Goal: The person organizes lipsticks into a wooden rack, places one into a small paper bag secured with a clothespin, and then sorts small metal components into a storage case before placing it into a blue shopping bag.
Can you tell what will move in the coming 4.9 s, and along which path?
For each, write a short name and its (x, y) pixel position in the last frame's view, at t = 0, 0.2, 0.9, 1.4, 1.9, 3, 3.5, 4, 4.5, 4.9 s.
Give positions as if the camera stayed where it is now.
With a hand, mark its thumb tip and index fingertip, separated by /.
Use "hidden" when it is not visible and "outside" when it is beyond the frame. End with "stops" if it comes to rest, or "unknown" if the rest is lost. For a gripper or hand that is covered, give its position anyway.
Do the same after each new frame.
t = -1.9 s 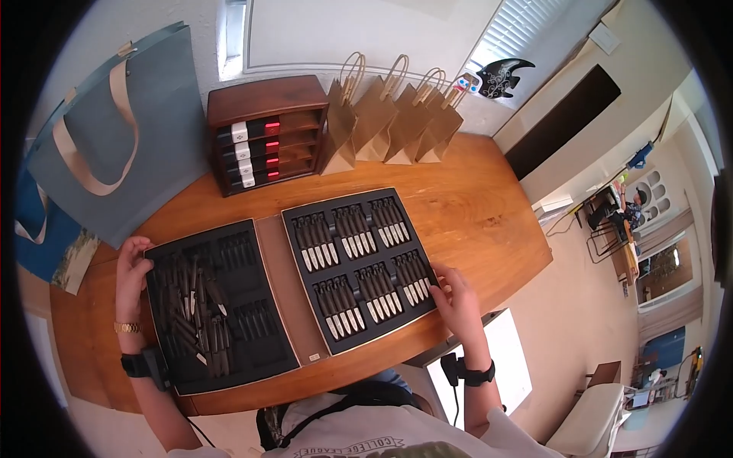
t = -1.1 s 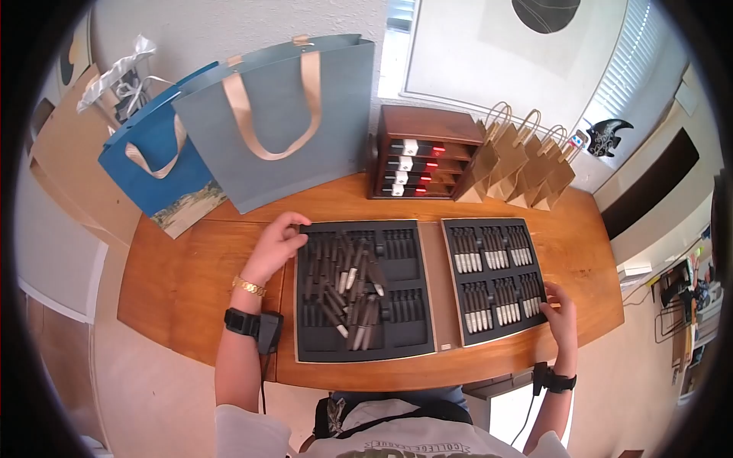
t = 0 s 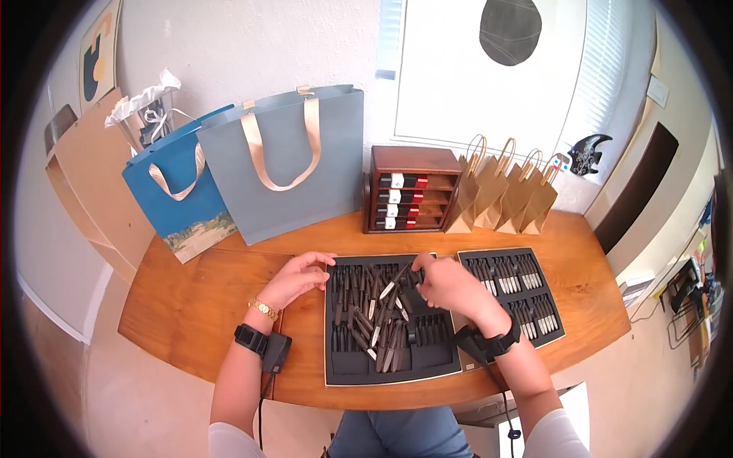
dark stick with silver tip: (417, 278) (426, 283) (444, 281) (435, 280) (431, 279) (427, 264) stops
dark stick with silver tip: hidden hidden hidden hidden hidden (403, 293) (409, 287) (413, 277) (435, 283) (427, 285)
left hand: (326, 274)/(332, 264) (326, 273)/(333, 263) (371, 252)/(373, 243) (367, 260)/(368, 247) (362, 265)/(363, 254) (359, 261)/(360, 248) (363, 264)/(363, 250) (365, 265)/(366, 251) (360, 264)/(361, 252) (345, 262)/(347, 257)
right hand: (424, 286)/(420, 270) (429, 289)/(423, 278) (457, 288)/(443, 272) (441, 284)/(437, 272) (439, 288)/(435, 271) (405, 306)/(406, 286) (415, 294)/(415, 279) (424, 285)/(425, 271) (438, 280)/(433, 273) (433, 290)/(431, 277)

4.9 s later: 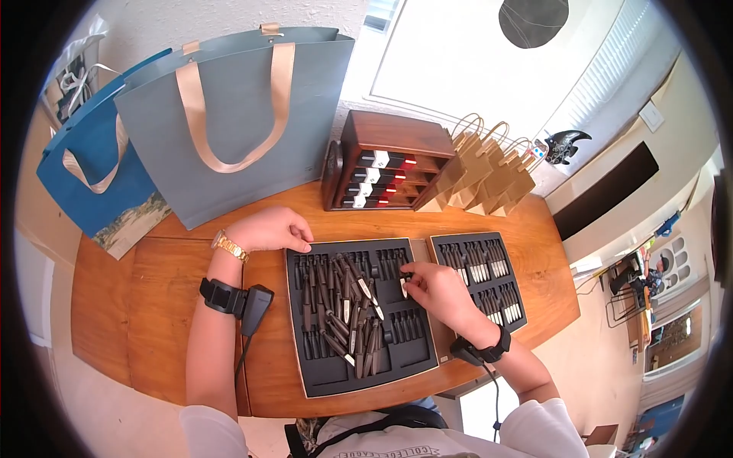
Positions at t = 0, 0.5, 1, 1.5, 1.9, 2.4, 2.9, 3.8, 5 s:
dark stick with silver tip: (402, 278) (403, 277) (406, 273) hidden hidden hidden (403, 263) stops
dark stick with silver tip: hidden hidden hidden hidden (365, 289) (355, 267) (410, 279) (398, 274) (396, 266)
left hand: (308, 251)/(308, 242) (304, 260)/(311, 244) stops
right hand: (408, 284)/(405, 270) (409, 289)/(405, 272) (411, 293)/(404, 270) (394, 288)/(386, 273) (361, 302)/(365, 277) (353, 268)/(360, 266) (406, 269)/(409, 264) (403, 278)/(395, 255) (369, 311)/(370, 283)

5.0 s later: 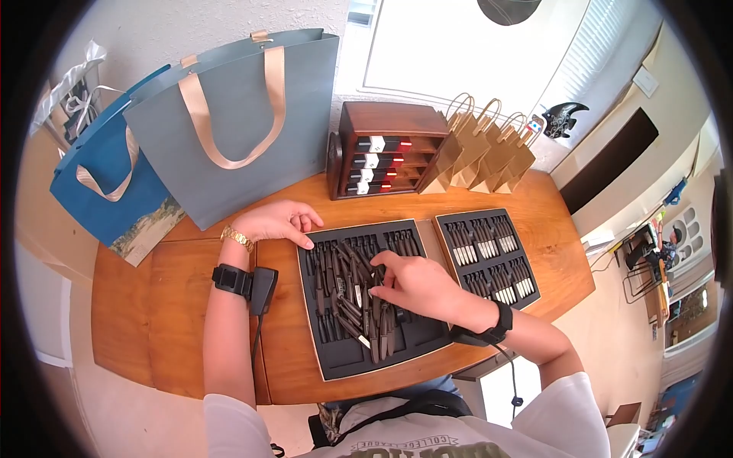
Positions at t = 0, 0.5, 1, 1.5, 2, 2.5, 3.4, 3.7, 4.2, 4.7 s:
dark stick with silver tip: (377, 278) (377, 267) (400, 245) (398, 272) (396, 260) (399, 261) (397, 259) (397, 256) (401, 255) (403, 253)
right hand: (378, 291)/(378, 263) (377, 285)/(377, 253) (396, 256)/(401, 228) (399, 267)/(398, 247) (399, 267)/(403, 250) (403, 272)/(408, 257) (403, 261)/(403, 251) (405, 260)/(399, 245) (401, 263)/(402, 251) (383, 280)/(388, 264)

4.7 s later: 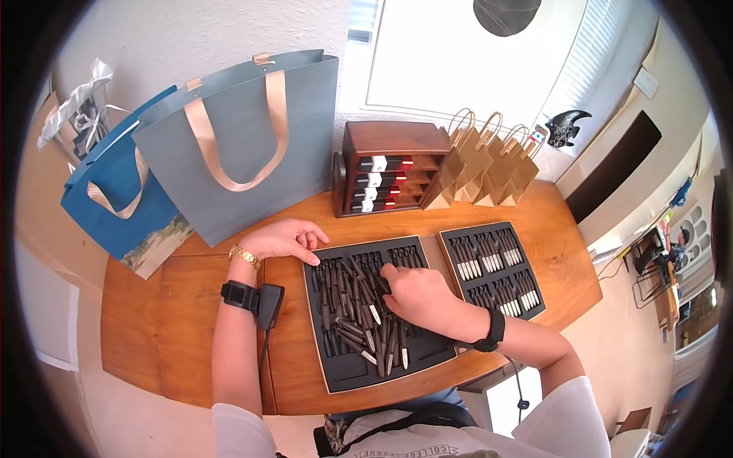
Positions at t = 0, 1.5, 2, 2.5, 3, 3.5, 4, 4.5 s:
dark stick with silver tip: (385, 289) (397, 276) stops
dark stick with silver tip: (403, 343) (403, 343) (403, 343) (404, 344) (424, 328) (439, 327) (441, 323) (440, 318)
right hand: (387, 296)/(392, 281) (405, 281)/(398, 265) (404, 284)/(401, 269) (407, 348)/(413, 330) (426, 331)/(430, 321) (440, 325)/(440, 317) (446, 333)/(445, 322) (446, 337)/(440, 318)

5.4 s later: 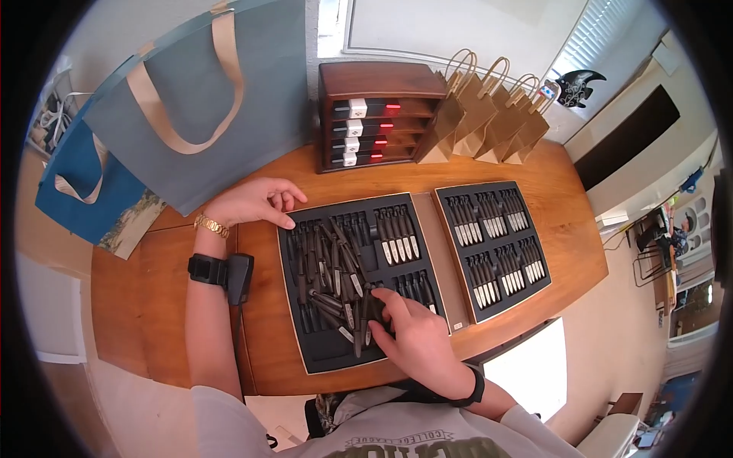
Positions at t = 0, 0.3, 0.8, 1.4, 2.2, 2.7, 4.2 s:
dark stick with silver tip: (371, 319) (424, 296) (423, 296) (424, 299) (424, 300) (425, 301) hidden
right hand: (376, 322)/(381, 296) (422, 307)/(429, 288) (424, 297)/(424, 284) (435, 313)/(433, 294) (432, 315)/(425, 294) (435, 308)/(426, 288) (430, 303)/(432, 287)

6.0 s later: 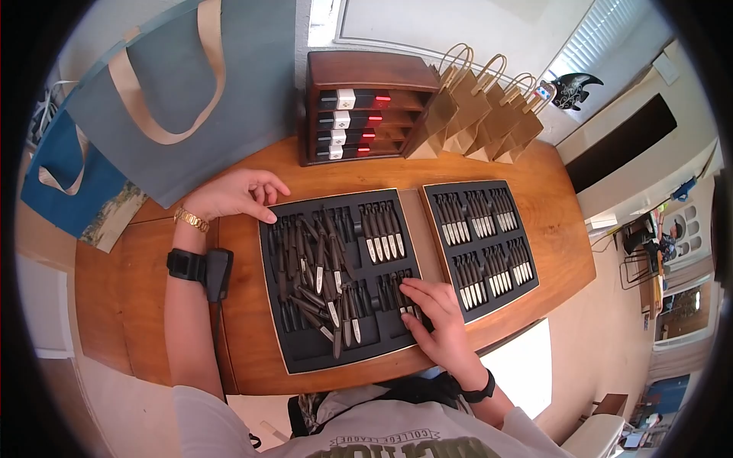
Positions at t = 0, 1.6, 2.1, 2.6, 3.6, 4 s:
dark stick with silver tip: hidden hidden hidden (376, 319) (401, 301) (387, 299)
right hand: (411, 315)/(404, 287) (418, 317)/(415, 307) (423, 322)/(415, 311) (379, 327)/(380, 313) (405, 310)/(404, 289) (394, 307)/(394, 303)

